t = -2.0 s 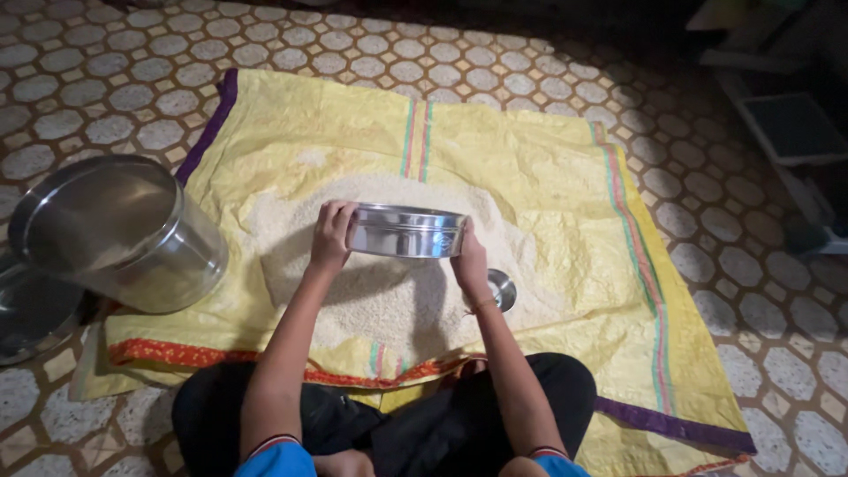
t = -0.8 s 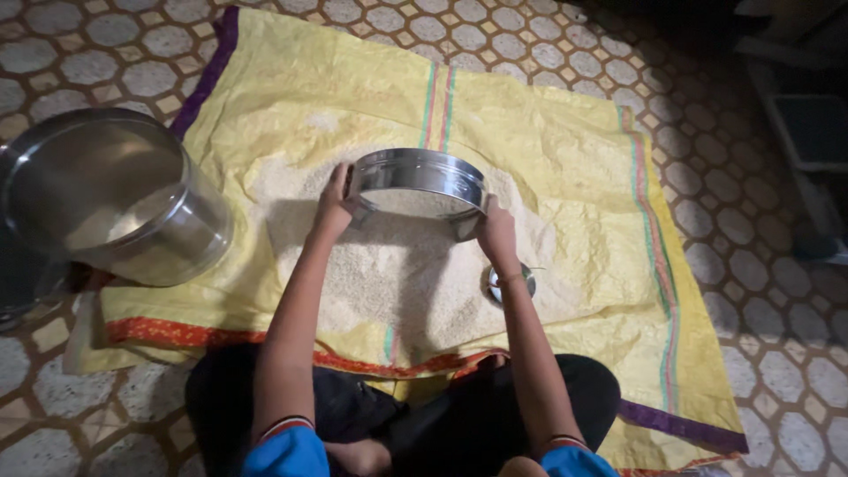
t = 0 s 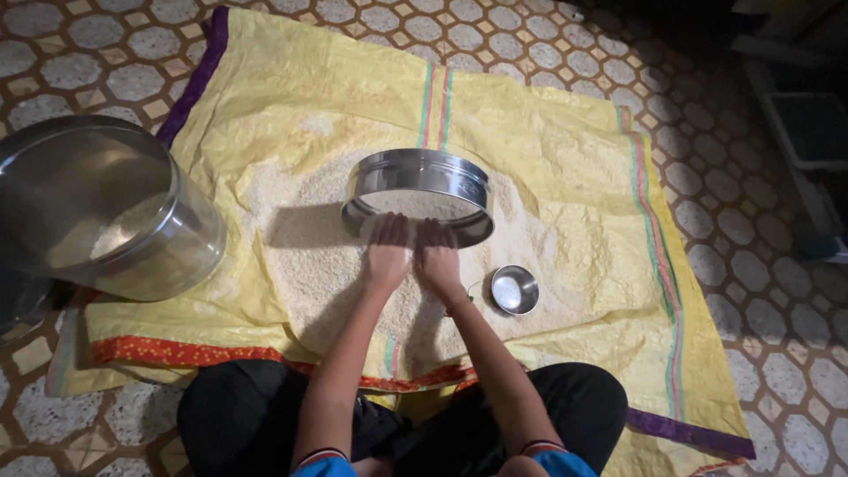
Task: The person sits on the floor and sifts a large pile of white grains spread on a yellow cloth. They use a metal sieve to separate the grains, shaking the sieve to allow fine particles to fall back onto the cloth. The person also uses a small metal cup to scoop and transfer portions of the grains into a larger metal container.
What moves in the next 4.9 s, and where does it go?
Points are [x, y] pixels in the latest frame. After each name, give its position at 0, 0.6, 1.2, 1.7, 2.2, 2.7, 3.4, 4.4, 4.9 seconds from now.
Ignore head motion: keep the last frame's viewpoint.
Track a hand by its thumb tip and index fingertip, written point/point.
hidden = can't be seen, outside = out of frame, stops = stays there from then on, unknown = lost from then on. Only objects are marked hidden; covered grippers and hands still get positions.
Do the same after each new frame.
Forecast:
round steel sieve: [419, 199] [419, 199] [419, 199] [390, 221] [433, 171] [411, 202] [437, 196] [487, 198] [429, 204]
left hand: [404, 251]/[403, 219] [397, 278]/[388, 247] [382, 273]/[368, 248] [385, 282]/[367, 251] [384, 280]/[368, 250] [385, 285]/[368, 255] [385, 283]/[366, 253] [386, 276]/[370, 247] [385, 285]/[368, 253]
right hand: [420, 254]/[424, 226] [448, 278]/[451, 250] [478, 235]/[515, 222] [421, 241]/[444, 203] [461, 212]/[493, 166] [418, 192]/[430, 139] [428, 202]/[417, 143] [564, 216]/[550, 229] [446, 199]/[450, 148]

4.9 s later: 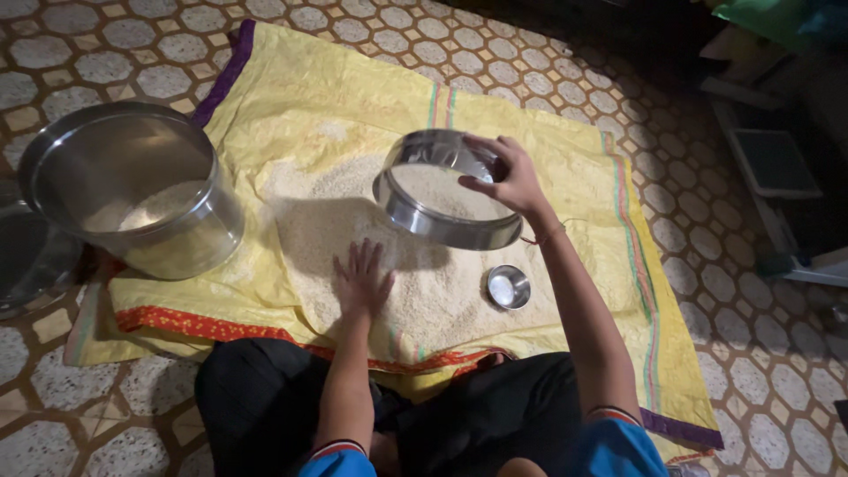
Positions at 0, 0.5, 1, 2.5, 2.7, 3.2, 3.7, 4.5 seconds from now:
round steel sieve: [447, 189] [426, 204] [433, 207] [434, 201] [426, 195] [417, 196] [441, 177] [450, 264]
left hand: [392, 274]/[377, 243] [393, 273]/[376, 245] [413, 275]/[399, 253] [433, 171]/[426, 171] [433, 135]/[417, 151] [471, 147]/[445, 158] [362, 181]/[375, 194] [380, 277]/[389, 242]
right hand: [463, 185]/[468, 140] [415, 195]/[421, 151] [434, 205]/[431, 158] [441, 199]/[425, 157] [438, 189]/[428, 156] [453, 186]/[448, 153] [395, 211]/[368, 179] [471, 306]/[466, 275]

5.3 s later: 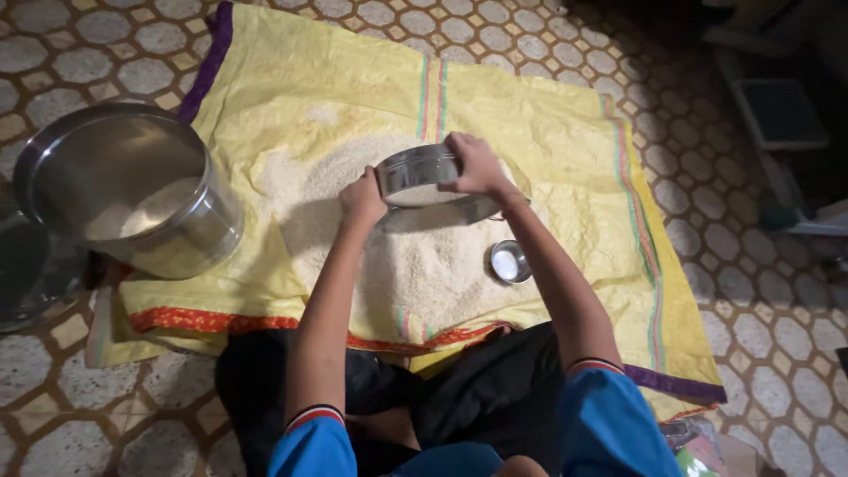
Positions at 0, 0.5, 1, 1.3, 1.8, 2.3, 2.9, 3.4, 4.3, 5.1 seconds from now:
small steel cup: [509, 262] [509, 262] [509, 262] [509, 262] [520, 250] [502, 260] [478, 266] [479, 272] [471, 211] [453, 210]
left hand: [377, 194]/[368, 172] [385, 218]/[364, 190] [383, 250]/[351, 234] [395, 248]/[359, 230] [387, 217]/[378, 200] [372, 262]/[349, 257] [452, 256]/[441, 241] [412, 279]/[399, 272] [406, 272]/[394, 272] [413, 281]/[398, 268]
right hand: [441, 187]/[449, 149] [434, 199]/[468, 140] [452, 233]/[483, 234] [460, 228]/[466, 217] [522, 257]/[542, 255] [493, 274]/[500, 258] [464, 276]/[477, 276] [481, 276]/[480, 287] [484, 196]/[476, 195] [469, 205]/[462, 210]

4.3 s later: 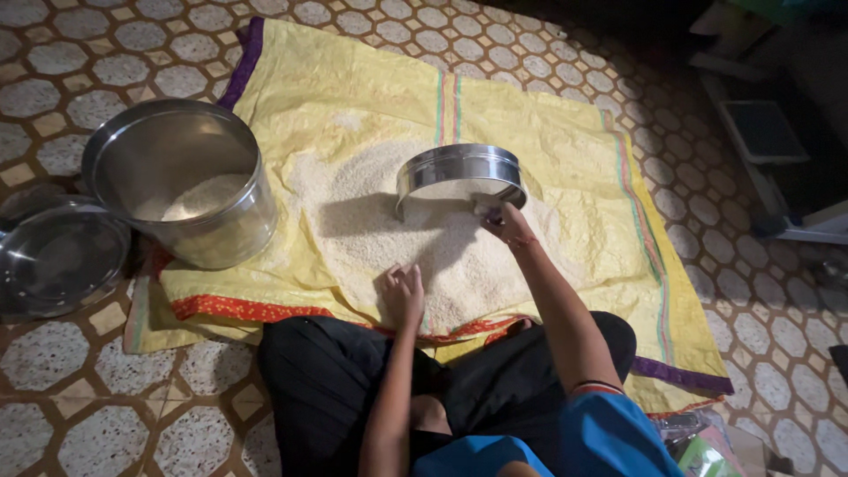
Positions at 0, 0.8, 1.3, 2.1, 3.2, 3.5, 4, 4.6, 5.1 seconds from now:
small steel cup: [489, 209] [472, 207] [469, 195] [543, 255] [555, 258] stops
left hand: [416, 269]/[402, 270] [422, 278]/[407, 266] [423, 283]/[407, 267] [342, 191]/[346, 186] [350, 176]/[353, 172] [342, 215]/[342, 212] [387, 248]/[391, 235] [412, 236]/[427, 222] [385, 210]/[393, 194]
right hand: [491, 200]/[483, 199] [477, 207]/[470, 212] [475, 201]/[477, 209] [548, 240]/[553, 247] [501, 184]/[499, 182] [511, 211]/[506, 215] [496, 244]/[487, 239] [471, 238]/[475, 224] [523, 217]/[512, 208]

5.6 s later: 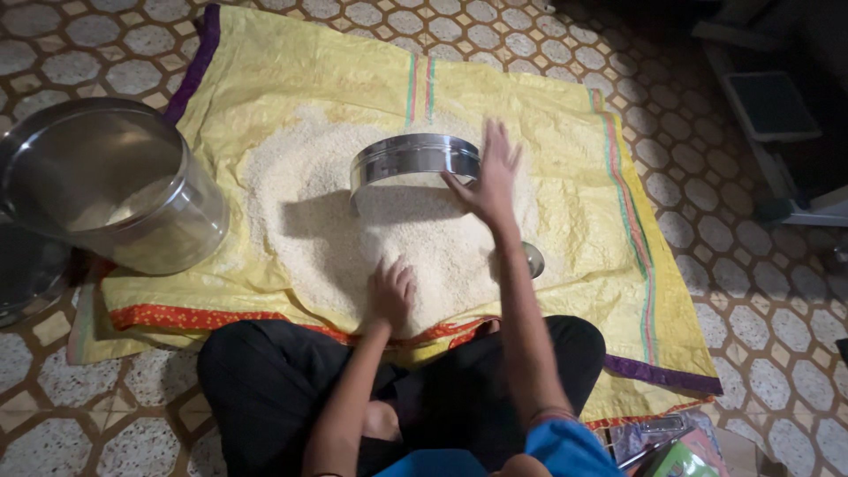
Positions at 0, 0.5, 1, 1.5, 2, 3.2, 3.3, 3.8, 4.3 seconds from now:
round steel sieve: [416, 172] [417, 197] [474, 125] [505, 198] [517, 187] [554, 221] stops
left hand: [411, 281]/[407, 263] [416, 282]/[410, 265] [417, 286]/[411, 268] [416, 284]/[410, 267] [407, 272]/[388, 247] [398, 214]/[400, 194] [408, 215]/[403, 197] [481, 219]/[478, 218] [490, 222]/[485, 222]
right hand: [445, 178]/[489, 131] [427, 213]/[442, 173] [507, 176]/[545, 145] [566, 229]/[555, 229] [570, 237]/[549, 235] [482, 231]/[475, 238] [476, 233]/[458, 244] [477, 239]/[460, 233] [477, 238]/[464, 226]

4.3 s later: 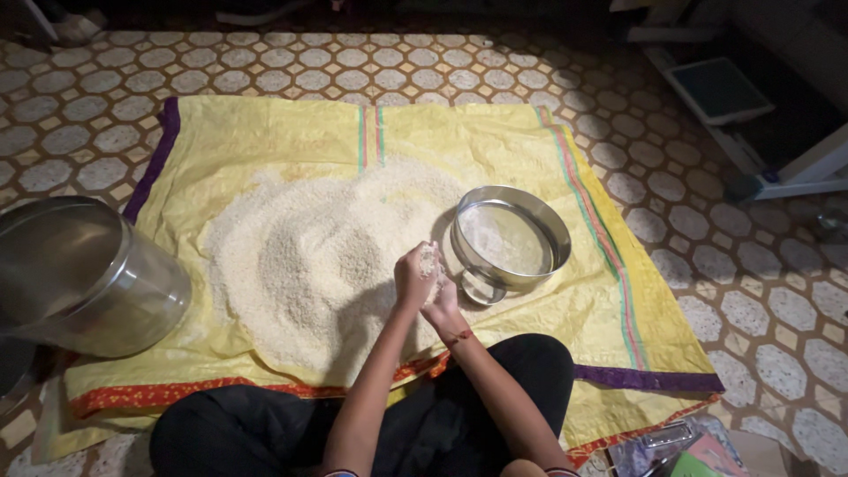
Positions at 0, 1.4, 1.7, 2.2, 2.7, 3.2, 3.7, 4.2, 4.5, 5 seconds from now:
small steel cup: [482, 285] [484, 285] [460, 279] [376, 251] [366, 279] [395, 301] [408, 315] [388, 297] [366, 307] [352, 321]
left hand: [436, 252]/[432, 252] [476, 298]/[473, 300] [454, 291]/[464, 290] [371, 292]/[391, 274] [347, 287]/[358, 280] [375, 310]/[391, 294] [386, 303]/[406, 294] [398, 293]/[394, 291] [383, 323]/[389, 313] [326, 312]/[329, 308]
right hand: [436, 268]/[422, 259] [438, 275]/[415, 267] [429, 276]/[404, 274] [435, 276]/[413, 272] [439, 269]/[423, 261] [439, 264]/[421, 259] [438, 252]/[433, 282] [442, 250]/[418, 248] [423, 269]/[417, 269] [391, 305]/[403, 291]

